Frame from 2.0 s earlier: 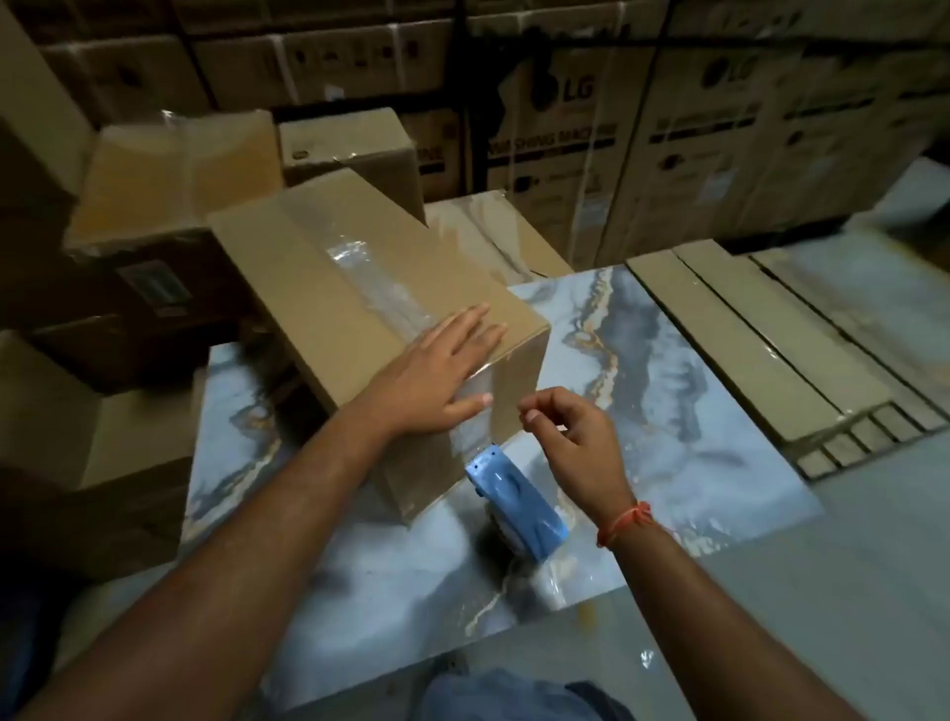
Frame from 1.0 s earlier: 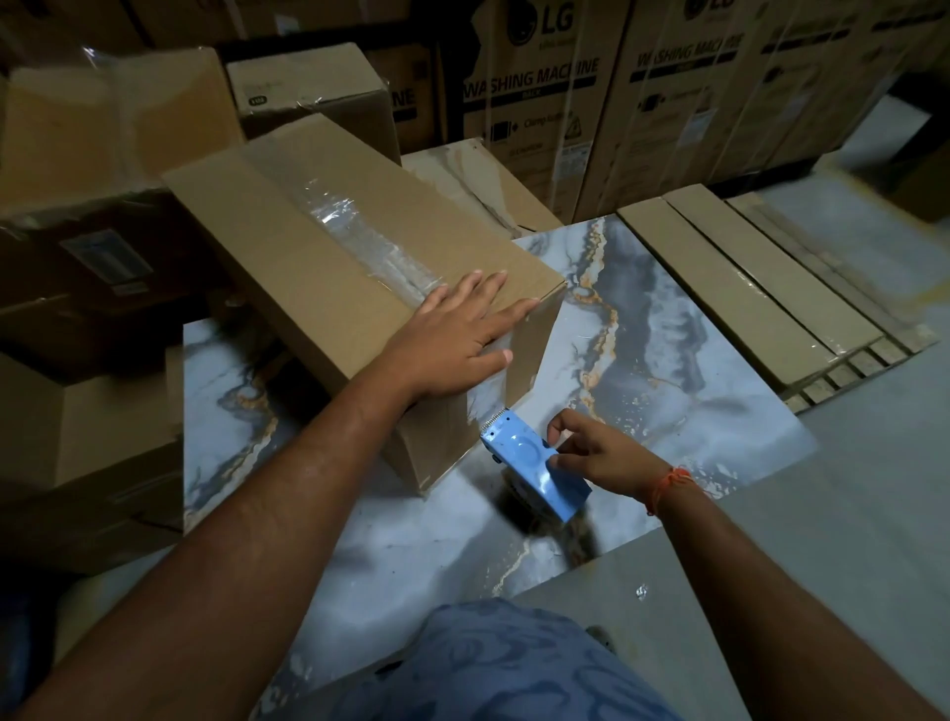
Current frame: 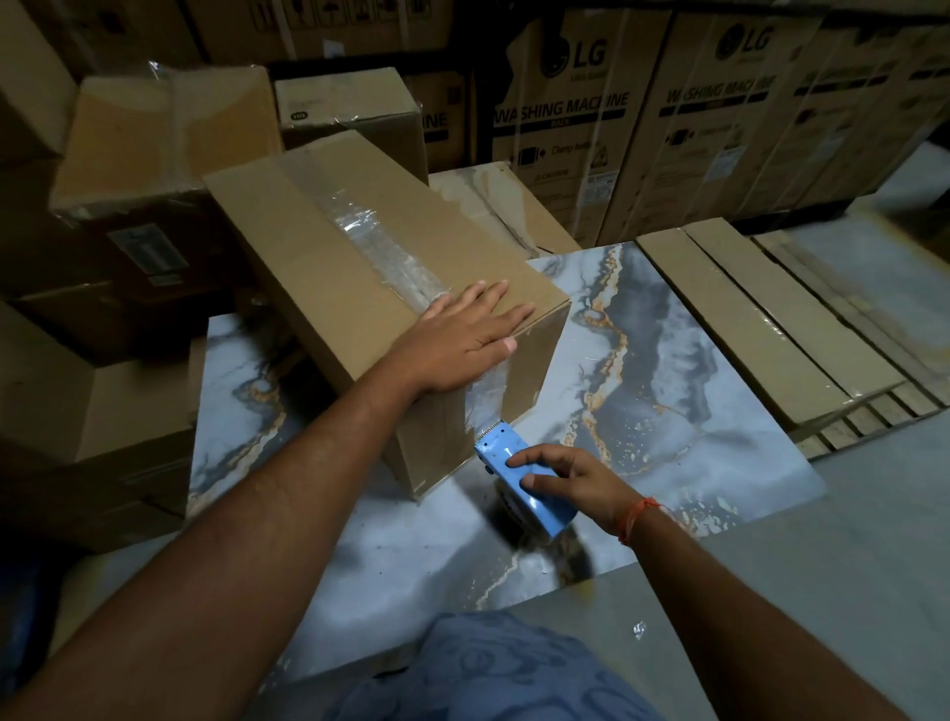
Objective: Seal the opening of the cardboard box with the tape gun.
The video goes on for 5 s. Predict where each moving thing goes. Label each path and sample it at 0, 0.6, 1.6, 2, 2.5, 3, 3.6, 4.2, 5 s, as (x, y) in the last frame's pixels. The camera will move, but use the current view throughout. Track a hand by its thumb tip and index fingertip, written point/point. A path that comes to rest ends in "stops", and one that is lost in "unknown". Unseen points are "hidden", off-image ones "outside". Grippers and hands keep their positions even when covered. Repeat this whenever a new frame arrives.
blue tape gun with clear tape roll: (525, 482) (553, 501) (543, 497) (538, 491) (572, 517) (551, 498) (554, 507) (546, 483) (541, 479)
left hand: (509, 336)/(528, 297) (504, 306)/(494, 266) (500, 308)/(488, 264) stops
right hand: (525, 481)/(513, 465) (549, 499)/(532, 479) (539, 487)/(521, 468) (534, 481)/(516, 464) (570, 500)/(550, 480) (540, 470)/(521, 457) (549, 486)/(531, 468) (527, 443)/(507, 437) (507, 437)/(509, 440)

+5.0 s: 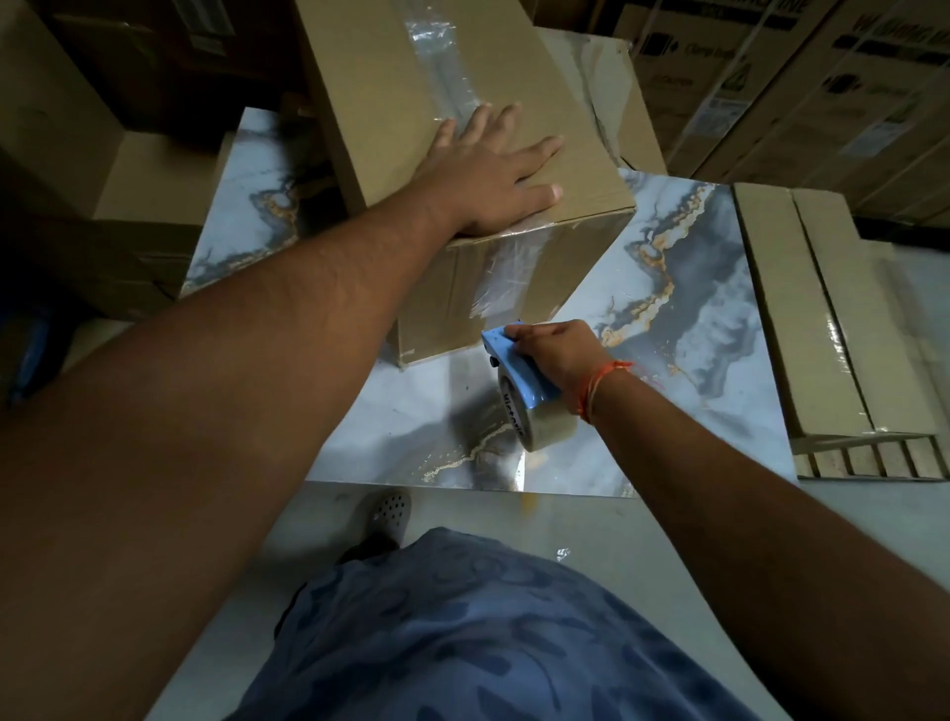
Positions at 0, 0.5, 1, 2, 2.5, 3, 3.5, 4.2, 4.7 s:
blue tape gun with clear tape roll: (527, 387) (523, 368) (530, 428) (630, 399) (621, 404) stops
left hand: (555, 187)/(556, 132) (556, 187)/(557, 130) (555, 185)/(556, 128) (556, 183)/(559, 130) (553, 186)/(559, 132) (554, 187)/(559, 133) (552, 185)/(560, 132) (499, 189)/(540, 146) (529, 277)/(543, 197)
right hand: (509, 334)/(510, 339) (500, 309)/(512, 326) (533, 393)/(521, 384) (589, 417)/(602, 372) (474, 284)/(544, 265) (476, 300)/(500, 319) (475, 263)/(533, 267) (492, 254)/(556, 238) (500, 316)/(529, 287)

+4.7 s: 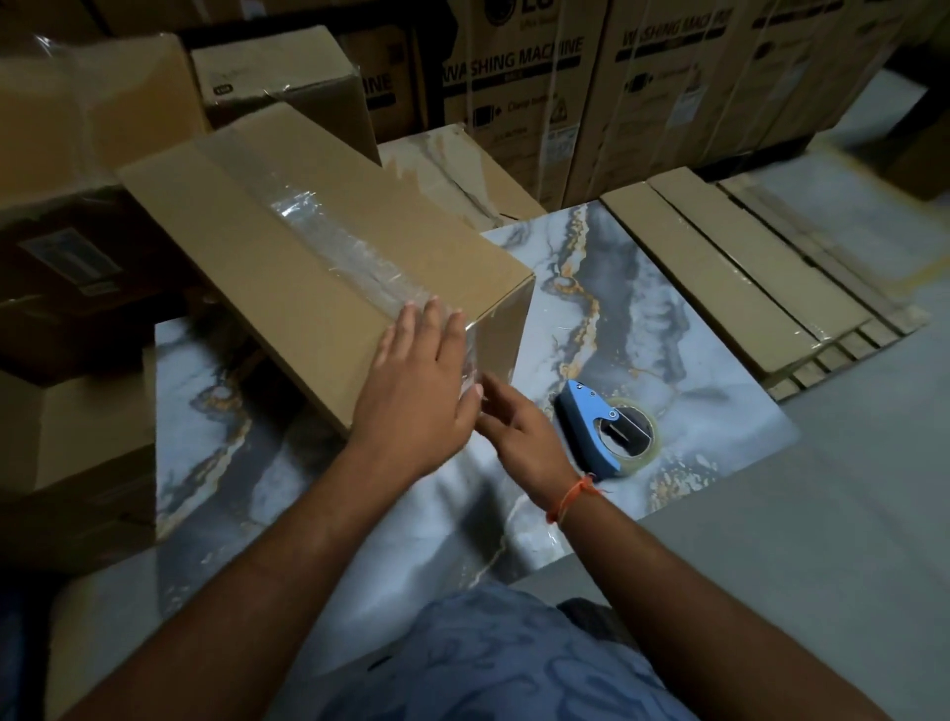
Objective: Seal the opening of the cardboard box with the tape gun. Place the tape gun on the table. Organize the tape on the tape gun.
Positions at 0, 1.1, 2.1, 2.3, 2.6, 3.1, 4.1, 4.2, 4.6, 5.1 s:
blue tape gun with clear tape roll: (606, 431) (623, 385) (594, 401) (622, 396) (641, 401) (647, 406) (633, 412) (642, 409) stops
left hand: (476, 377)/(455, 306) (600, 393)/(597, 372) (595, 421)/(567, 368) (630, 416)/(585, 371) (637, 431)/(611, 376) (643, 436)/(612, 382) (653, 429)/(614, 381) (671, 421)/(621, 380) stops
right hand: (467, 415)/(479, 374) (621, 433)/(608, 375) (615, 403)/(596, 369) (643, 386)/(617, 374) (670, 373)/(656, 389) (683, 375)/(677, 404) (663, 384)/(665, 393) (663, 383)/(666, 390) (675, 383)/(662, 352) (676, 387)/(664, 383)

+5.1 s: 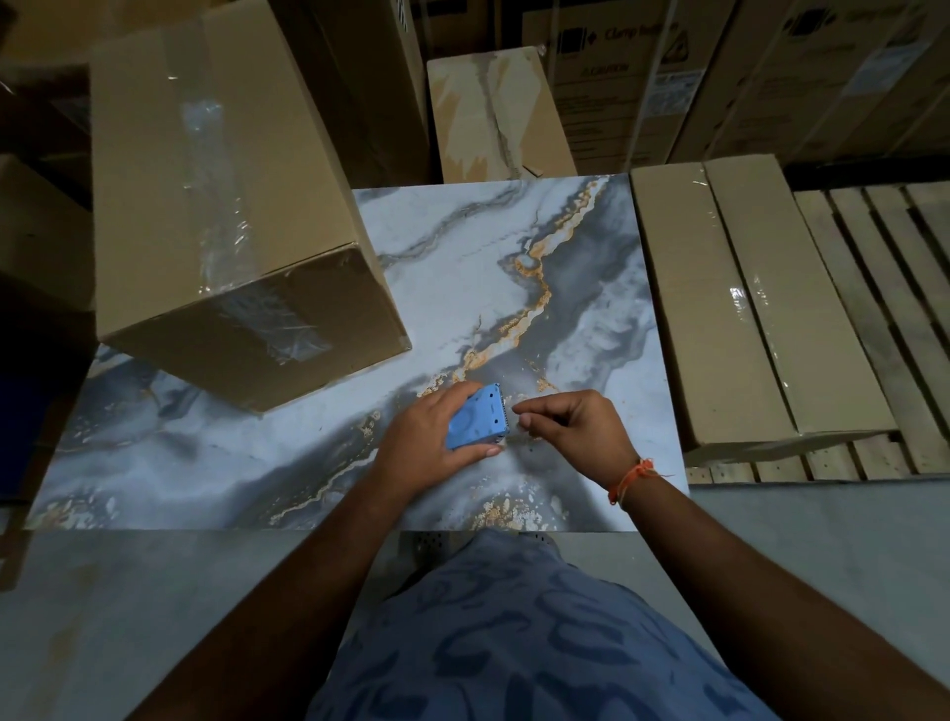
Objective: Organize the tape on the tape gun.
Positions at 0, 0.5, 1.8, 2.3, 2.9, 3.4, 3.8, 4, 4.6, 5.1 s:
blue tape gun with clear tape roll: (472, 421) (465, 420) (436, 413) (490, 414) (500, 411) (495, 417) stops
left hand: (498, 448)/(475, 383) (494, 447)/(470, 383) (453, 436)/(445, 382) (499, 432)/(495, 388) (532, 425)/(531, 396) (558, 385)/(565, 369) (576, 396)/(577, 395) (575, 398)/(575, 396) (578, 392)/(577, 395) (556, 404)/(574, 395)
right hand: (525, 417)/(517, 407) (517, 426)/(512, 414) (558, 404)/(552, 400) (605, 414)/(599, 412) (616, 415)/(615, 395) (616, 410)/(618, 377) (597, 412)/(611, 378) (588, 424)/(628, 402) (582, 420)/(607, 427) (584, 421)/(608, 430)

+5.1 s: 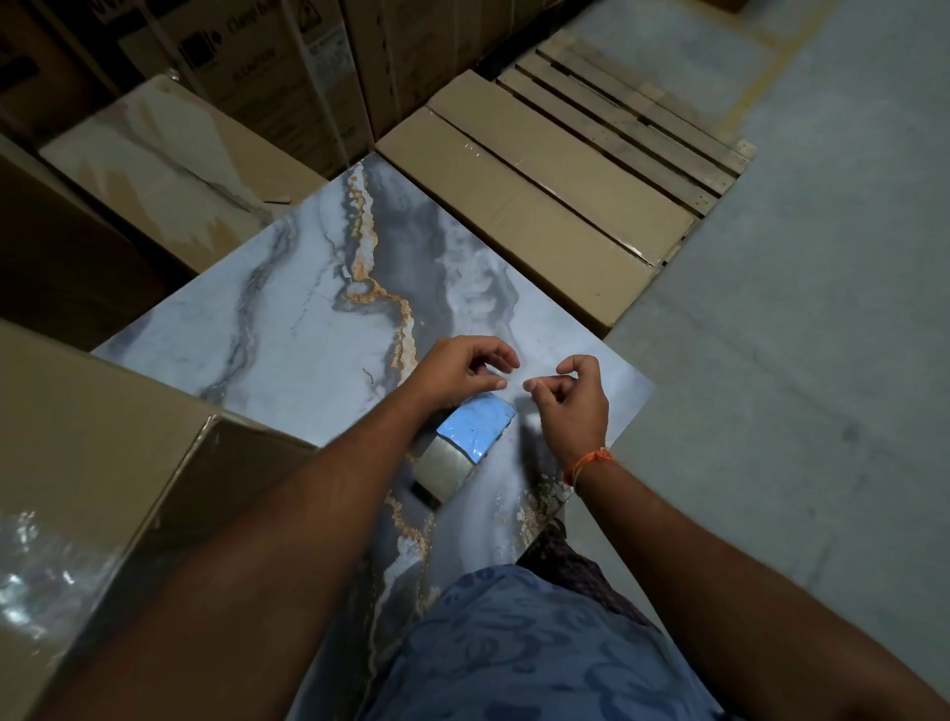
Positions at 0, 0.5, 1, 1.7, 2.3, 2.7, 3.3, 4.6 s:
left hand: (503, 388)/(511, 369) (503, 381)/(511, 371) (503, 384)/(511, 365) (509, 381)/(513, 369) (508, 374)/(512, 371) (505, 376)/(509, 374) (481, 353)/(469, 372) (492, 411)/(470, 411)
right hand: (537, 382)/(561, 374) (534, 385)/(546, 377) (531, 389)/(530, 376) (531, 387)/(533, 374) (517, 400)/(526, 387) (516, 385)/(515, 384) (506, 410)/(504, 408) (519, 416)/(509, 428)

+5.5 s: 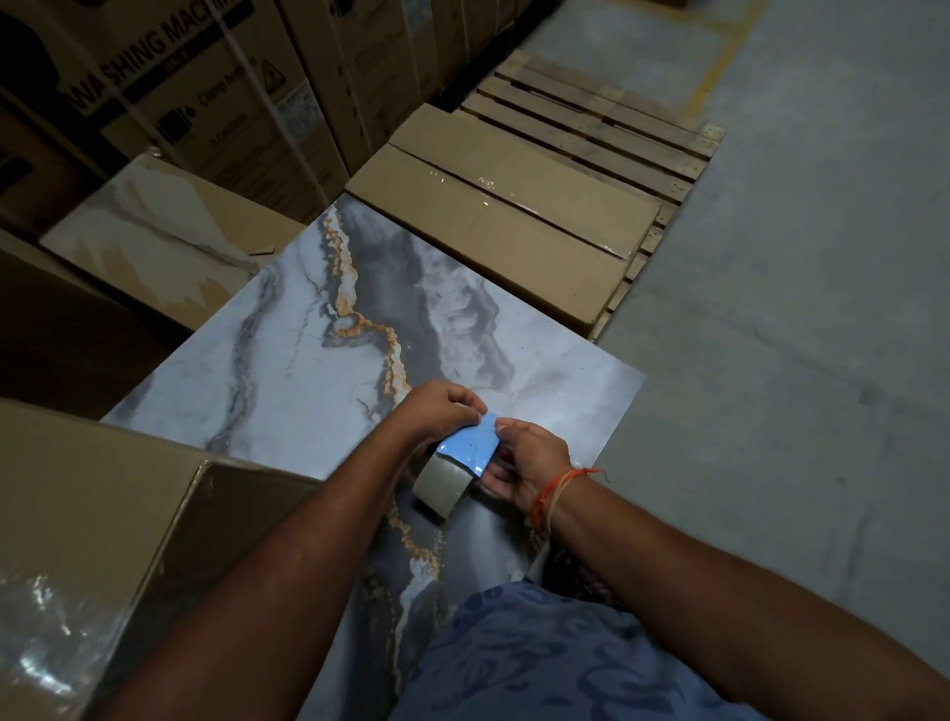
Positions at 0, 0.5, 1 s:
blue tape gun with clear tape roll: (460, 461) (473, 465) (491, 476)
left hand: (473, 422)/(481, 419) (478, 424)/(484, 411) (516, 449)/(512, 424)
right hand: (498, 434)/(493, 427) (500, 442)/(498, 434) (551, 462)/(542, 451)

